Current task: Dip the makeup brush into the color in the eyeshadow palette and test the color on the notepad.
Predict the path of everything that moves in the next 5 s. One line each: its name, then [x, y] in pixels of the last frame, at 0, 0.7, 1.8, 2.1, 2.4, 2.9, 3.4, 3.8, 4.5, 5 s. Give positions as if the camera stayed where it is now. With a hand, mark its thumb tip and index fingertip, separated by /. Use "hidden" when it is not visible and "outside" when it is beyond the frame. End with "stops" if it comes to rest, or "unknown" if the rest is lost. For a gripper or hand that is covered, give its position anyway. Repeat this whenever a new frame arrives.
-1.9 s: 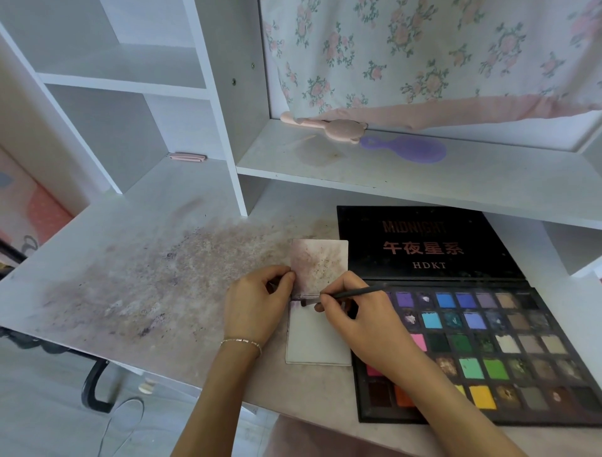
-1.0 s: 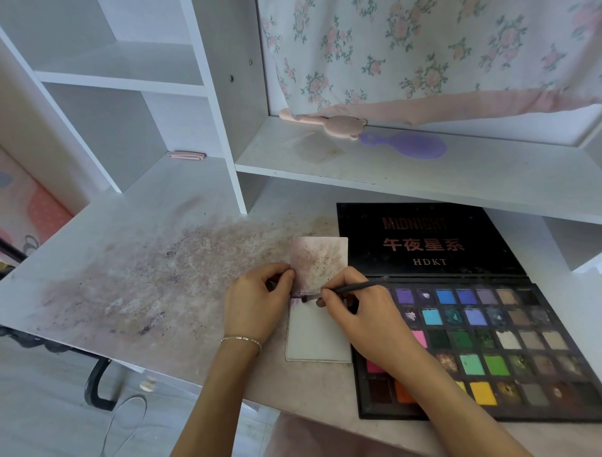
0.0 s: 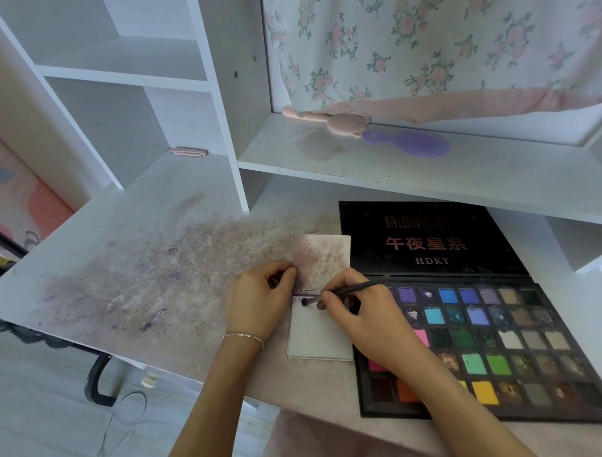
black makeup brush: [346, 290] [347, 286] [494, 290] [485, 288] [486, 287] [486, 286] [468, 283] [374, 288] [356, 287] [356, 290]
right hand: [319, 291]/[321, 296] [322, 285]/[322, 291] [449, 286]/[448, 282] [441, 287]/[441, 285] [442, 287]/[439, 288] [442, 286]/[439, 287] [426, 286]/[428, 283] [347, 288]/[343, 290] [331, 289]/[329, 292] [330, 291]/[330, 294]

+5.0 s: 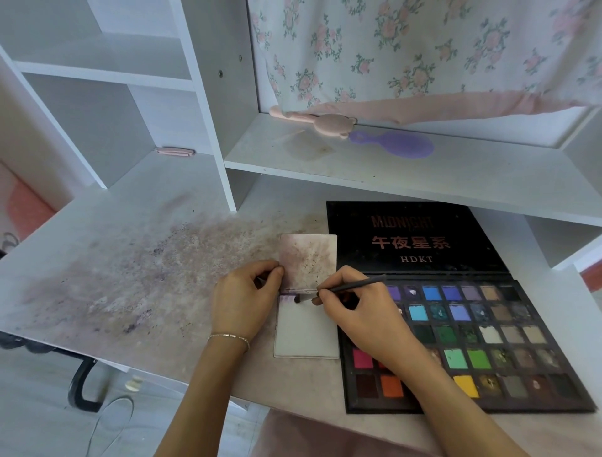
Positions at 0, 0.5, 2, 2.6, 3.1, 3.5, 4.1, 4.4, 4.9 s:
black makeup brush: [341, 288] [341, 286] [374, 271] [503, 273] [485, 278] [488, 278] [463, 273] [392, 283] [347, 286]
right hand: [316, 290]/[316, 293] [316, 288]/[316, 291] [348, 268]/[336, 262] [472, 270]/[464, 276] [454, 278]/[450, 283] [457, 277]/[453, 282] [432, 272]/[426, 276] [360, 283]/[361, 287] [322, 286]/[321, 291]

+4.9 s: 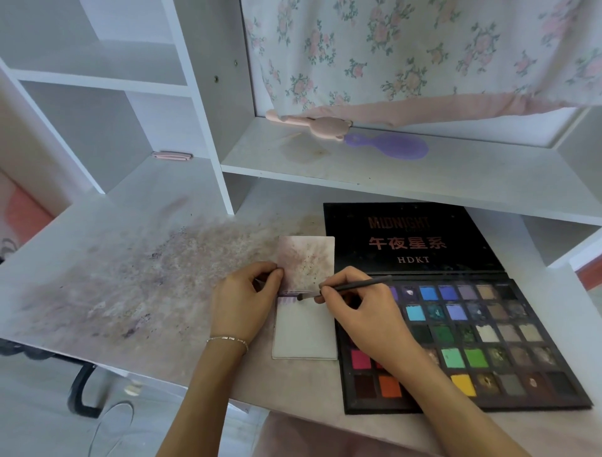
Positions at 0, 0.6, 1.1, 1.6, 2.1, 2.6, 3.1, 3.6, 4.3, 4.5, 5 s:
black makeup brush: [344, 287] [342, 290] [342, 289] [342, 289] [351, 283] [399, 282] [526, 298] [511, 299] [509, 300] [503, 299] [505, 304]
right hand: [320, 288]/[318, 293] [318, 291]/[317, 296] [318, 290]/[316, 293] [318, 290]/[317, 295] [324, 281]/[320, 283] [370, 276]/[359, 273] [482, 285]/[482, 281] [469, 287]/[469, 288] [464, 292]/[468, 294] [462, 292]/[464, 293] [460, 292]/[462, 293]

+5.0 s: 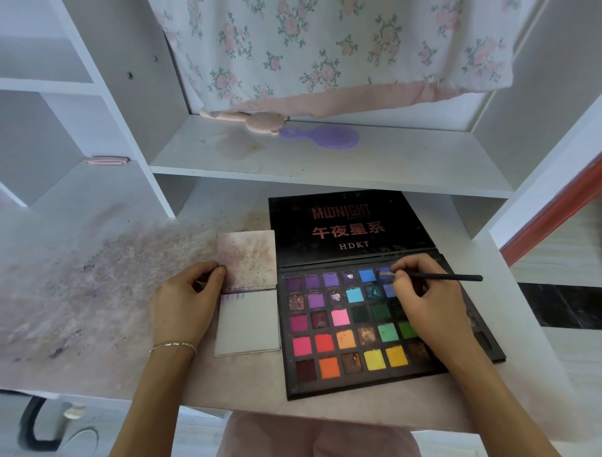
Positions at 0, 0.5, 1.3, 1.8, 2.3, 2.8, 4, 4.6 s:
black makeup brush: [428, 276] [313, 277] [286, 279] [287, 279] [285, 279] [286, 281] [344, 258] [457, 253]
right hand: [392, 270]/[390, 270] [285, 279]/[281, 280] [263, 283]/[264, 287] [264, 283]/[266, 288] [264, 283]/[265, 287] [264, 285]/[265, 290] [318, 257]/[307, 254] [430, 255]/[423, 254]

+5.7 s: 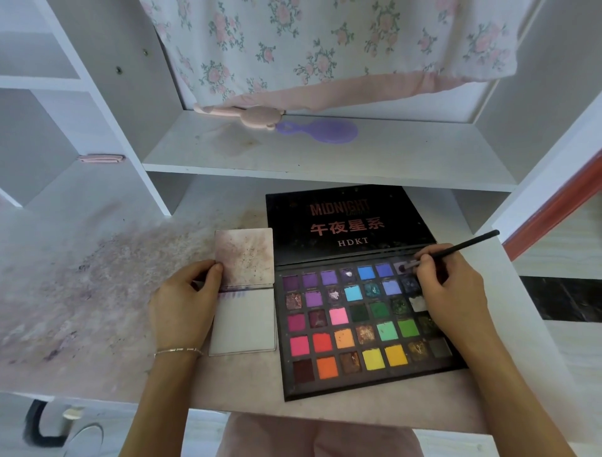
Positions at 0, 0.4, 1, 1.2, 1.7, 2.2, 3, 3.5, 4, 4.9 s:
black makeup brush: [448, 251] [439, 247] [294, 275] [288, 276] [287, 279] [287, 279] [288, 279] [288, 280] [341, 262] [469, 255]
right hand: [421, 255]/[416, 256] [407, 251]/[402, 253] [267, 278]/[268, 283] [263, 281]/[264, 285] [262, 285]/[263, 290] [262, 285]/[261, 288] [262, 285]/[261, 288] [262, 285]/[261, 288] [313, 260]/[303, 257] [443, 254]/[435, 258]

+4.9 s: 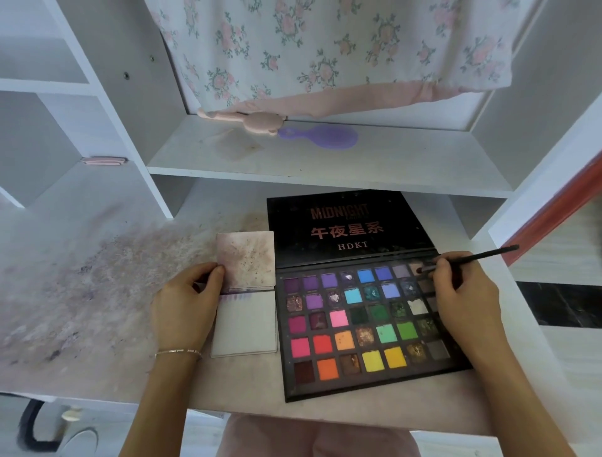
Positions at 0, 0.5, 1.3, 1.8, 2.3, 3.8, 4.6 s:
black makeup brush: [467, 259] [468, 259] [333, 276] [294, 273] [292, 277] [393, 267] [484, 265]
right hand: [441, 258]/[433, 262] [440, 259]/[433, 262] [311, 277]/[306, 288] [268, 279]/[269, 284] [266, 282]/[266, 288] [362, 264]/[356, 259] [454, 261]/[450, 259]

